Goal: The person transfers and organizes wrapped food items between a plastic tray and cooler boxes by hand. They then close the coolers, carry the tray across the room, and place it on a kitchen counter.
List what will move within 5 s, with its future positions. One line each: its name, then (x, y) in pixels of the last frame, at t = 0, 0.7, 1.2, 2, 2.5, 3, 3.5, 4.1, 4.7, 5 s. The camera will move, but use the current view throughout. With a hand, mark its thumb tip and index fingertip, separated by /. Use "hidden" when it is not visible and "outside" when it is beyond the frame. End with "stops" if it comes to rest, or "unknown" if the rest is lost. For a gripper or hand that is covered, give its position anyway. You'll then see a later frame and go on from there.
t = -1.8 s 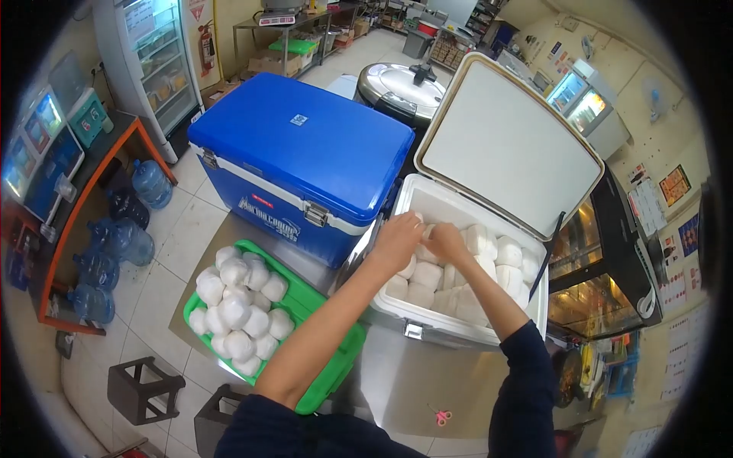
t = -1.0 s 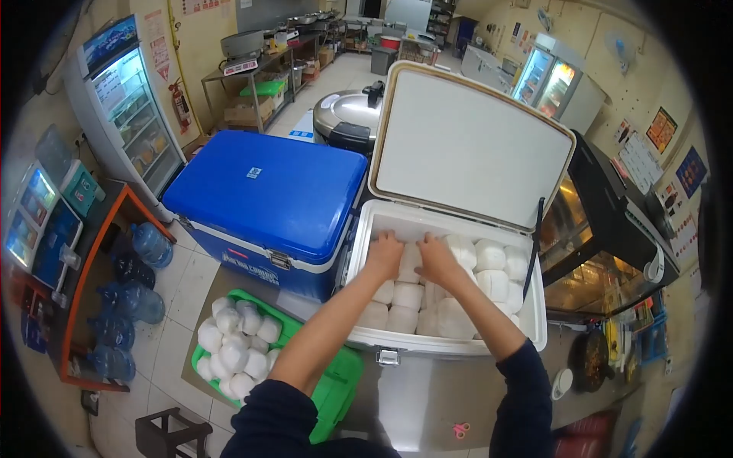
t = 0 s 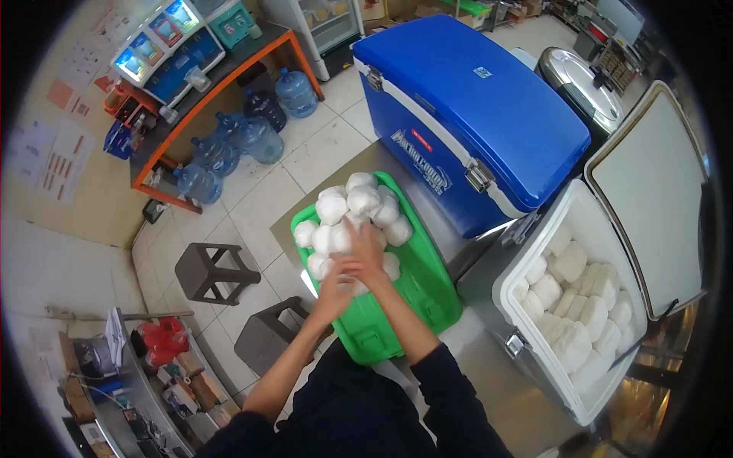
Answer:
white wrapped rice ball: (369, 238) (561, 284) stops
white wrapped rice ball: (341, 240) (349, 271) (553, 262) (545, 263) stops
white wrapped rice ball: hidden (398, 271) (398, 271) (388, 269) (414, 317) (544, 321) (545, 313) stops
white wrapped rice ball: hidden hidden (366, 259) (366, 259) (366, 256) (549, 303) (535, 292) (527, 290) stops
white wrapped rice ball: hidden hidden hidden hidden hidden (434, 231) (434, 231) (382, 208) (373, 221) (471, 268)
left hand: (368, 286)/(364, 263) (365, 283)/(341, 253) (537, 267)/(551, 250) (486, 306)/(494, 286) (374, 267)/(368, 237) (547, 337)/(577, 295) (563, 286)/(578, 280) (338, 295)/(309, 267) (362, 213)/(362, 200) (439, 234)/(470, 216)
right hand: (336, 256)/(349, 221) (548, 298)/(571, 273) (545, 379)/(556, 361) (385, 283)/(395, 257) (401, 335)/(431, 293) (542, 323)/(544, 303) (551, 312)/(550, 299) (377, 229)/(394, 194) (363, 234)/(388, 195) (477, 276)/(502, 244)

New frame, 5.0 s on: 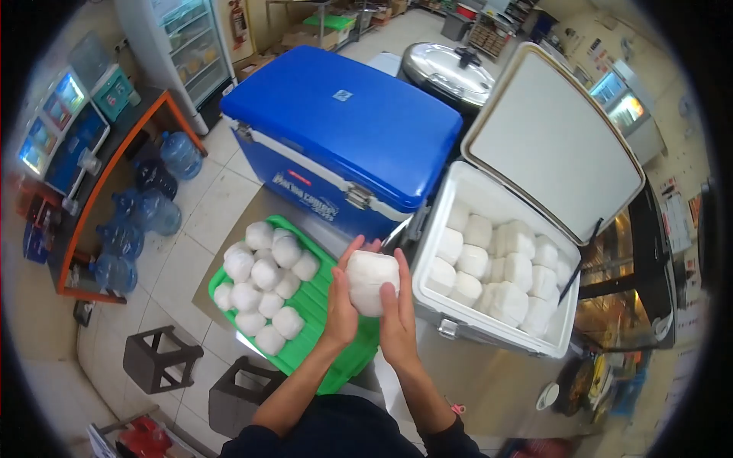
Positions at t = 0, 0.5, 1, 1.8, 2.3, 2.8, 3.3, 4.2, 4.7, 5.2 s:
white wrapped rice ball: (372, 283) (484, 261) (491, 228) (487, 228) (487, 228) (487, 228) hidden hidden hidden hidden
white wrapped rice ball: (285, 250) (285, 250) (285, 250) (285, 250) (284, 251) (369, 280) (495, 223) stops
white wrapped rice ball: hidden hidden hidden hidden (263, 298) (264, 276) (294, 272) (463, 211) stops
left hand: (331, 265)/(357, 237) (497, 275)/(488, 225) (499, 246)/(485, 204) (438, 313)/(450, 292) (278, 298)/(252, 280) (278, 286)/(264, 262) (311, 289)/(299, 252) (464, 218)/(492, 202) (473, 227)/(483, 206) (262, 292)/(249, 279)
right hand: (380, 288)/(394, 251) (504, 256)/(488, 238) (549, 263)/(542, 245) (400, 367)/(395, 358) (293, 269)/(285, 235) (371, 306)/(377, 245) (499, 241)/(511, 207) (505, 244)/(519, 221) (513, 252)/(526, 229) (324, 321)/(321, 296)

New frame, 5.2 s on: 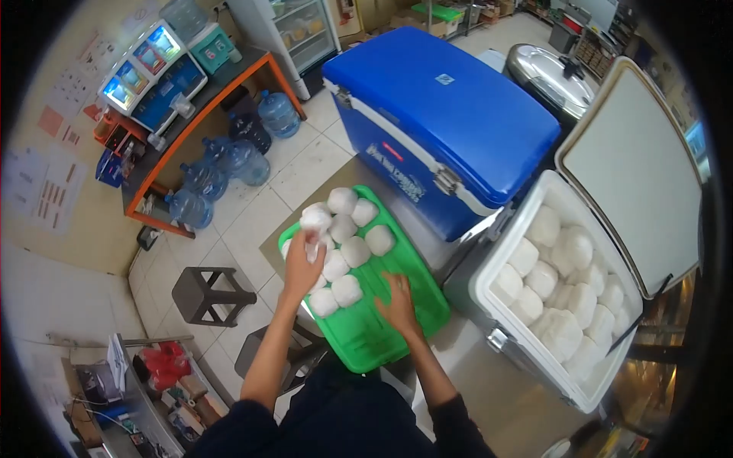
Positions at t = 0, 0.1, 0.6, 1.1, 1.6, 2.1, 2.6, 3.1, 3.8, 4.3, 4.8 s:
white wrapped rice ball: (379, 240) (378, 239) (391, 302) (550, 221) (554, 218) stops
white wrapped rice ball: (323, 302) (324, 301) (325, 302) (327, 308) (525, 259) (535, 248) (532, 250) hidden hidden hidden hidden
white wrapped rice ball: (355, 252) (355, 252) (355, 252) (355, 252) (355, 252) (355, 252) (354, 255) (541, 267) (544, 250) (542, 250) (537, 245)
white wrapped rice ball: (346, 290) (346, 290) (346, 290) (346, 290) (346, 290) (346, 290) (346, 291) (351, 293) (556, 294) (551, 279) (548, 280)
left hand: (329, 251)/(320, 236) (320, 293)/(304, 271) (336, 311)/(312, 291) (339, 320)/(315, 295) (522, 279)/(551, 248) (537, 283)/(553, 260) (355, 309)/(336, 283) (366, 299)/(345, 281) (554, 319)/(569, 289) (532, 258)/(561, 241) (353, 223)/(337, 192)
right hand: (382, 298)/(386, 273) (379, 268)/(375, 239) (388, 318)/(397, 260) (543, 245)/(557, 202) (560, 248)/(584, 206) (396, 353)/(402, 328) (354, 272)/(350, 239) (516, 298)/(555, 244) (561, 258)/(571, 233) (549, 299)/(564, 277) (444, 343)/(448, 343)

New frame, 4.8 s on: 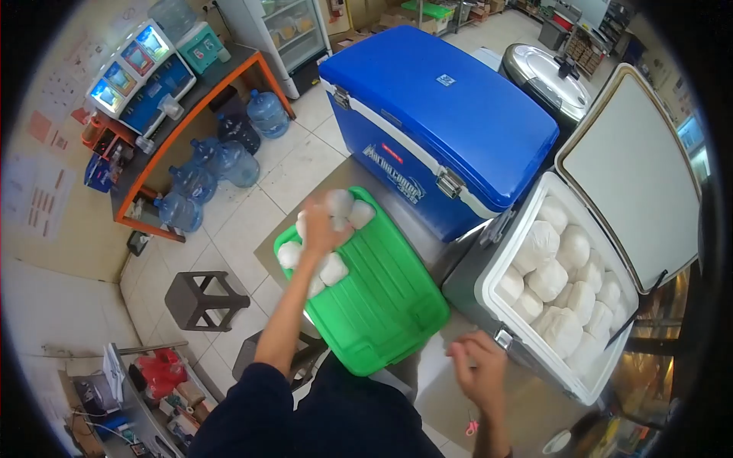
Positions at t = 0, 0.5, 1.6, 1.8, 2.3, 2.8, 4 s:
white wrapped rice ball: (312, 226) (405, 292) (561, 272) stops
white wrapped rice ball: (311, 260) (311, 260) (311, 260) (311, 260) (311, 260) (313, 257) (518, 287)
white wrapped rice ball: (332, 269) (332, 269) (332, 269) (332, 269) (332, 269) (329, 273) (542, 311)
left hand: (352, 227)/(335, 196) (403, 316)/(424, 276) (550, 286)/(568, 260) (550, 287)/(568, 261) (486, 274)/(500, 252) (318, 274)/(308, 241) (519, 283)/(530, 281)
right hand: (453, 347)/(457, 347) (452, 342)/(472, 313) (572, 278)/(593, 274) (575, 274)/(592, 273) (506, 330)/(516, 318) (329, 283)/(325, 253) (549, 325)/(552, 315)

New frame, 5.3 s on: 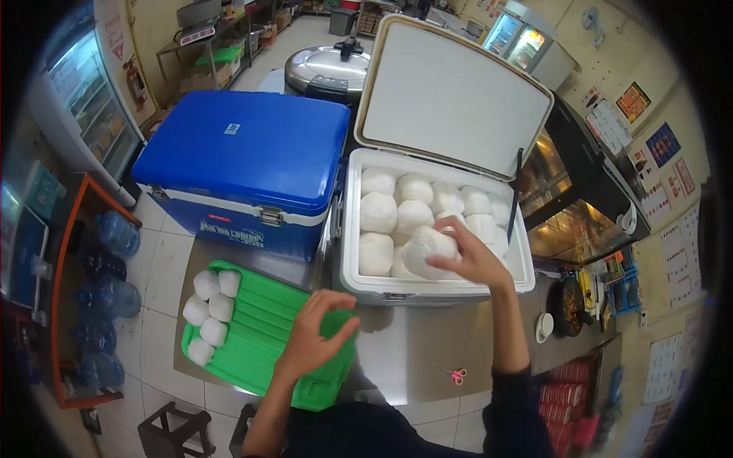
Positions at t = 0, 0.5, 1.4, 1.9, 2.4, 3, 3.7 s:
white wrapped rice ball: (221, 307) (221, 307) (348, 337) (374, 253) (382, 254) stops
left hand: (357, 326)/(349, 304) (239, 321)/(218, 311) (340, 330)/(328, 321) (392, 272)/(390, 246) (404, 252)/(400, 216) (423, 246)/(415, 220) (399, 192)/(383, 170)
right hand: (426, 267)/(431, 230) (419, 270)/(417, 248) (365, 354)/(371, 320) (398, 261)/(399, 246) (488, 263)/(500, 239) (434, 236)/(438, 204) (418, 207)/(427, 180)

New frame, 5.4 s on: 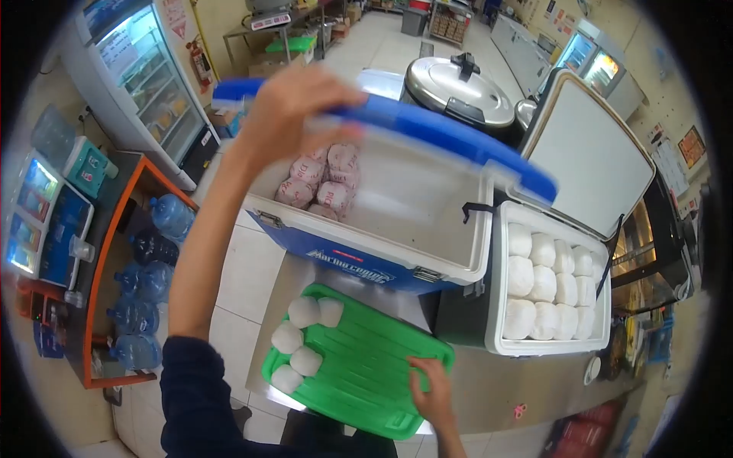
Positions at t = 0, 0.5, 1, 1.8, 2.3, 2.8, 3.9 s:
blue cooler lid: (389, 118) (407, 91) (421, 70) (435, 65) (429, 68) (423, 71) (435, 60)
white wrapped rice ball: (329, 311) (340, 329) (354, 350) (428, 218) (407, 213) (407, 213) hidden
white wrapped rice ball: (304, 311) (304, 311) (304, 311) (304, 311) (320, 331) (335, 349) (418, 226)

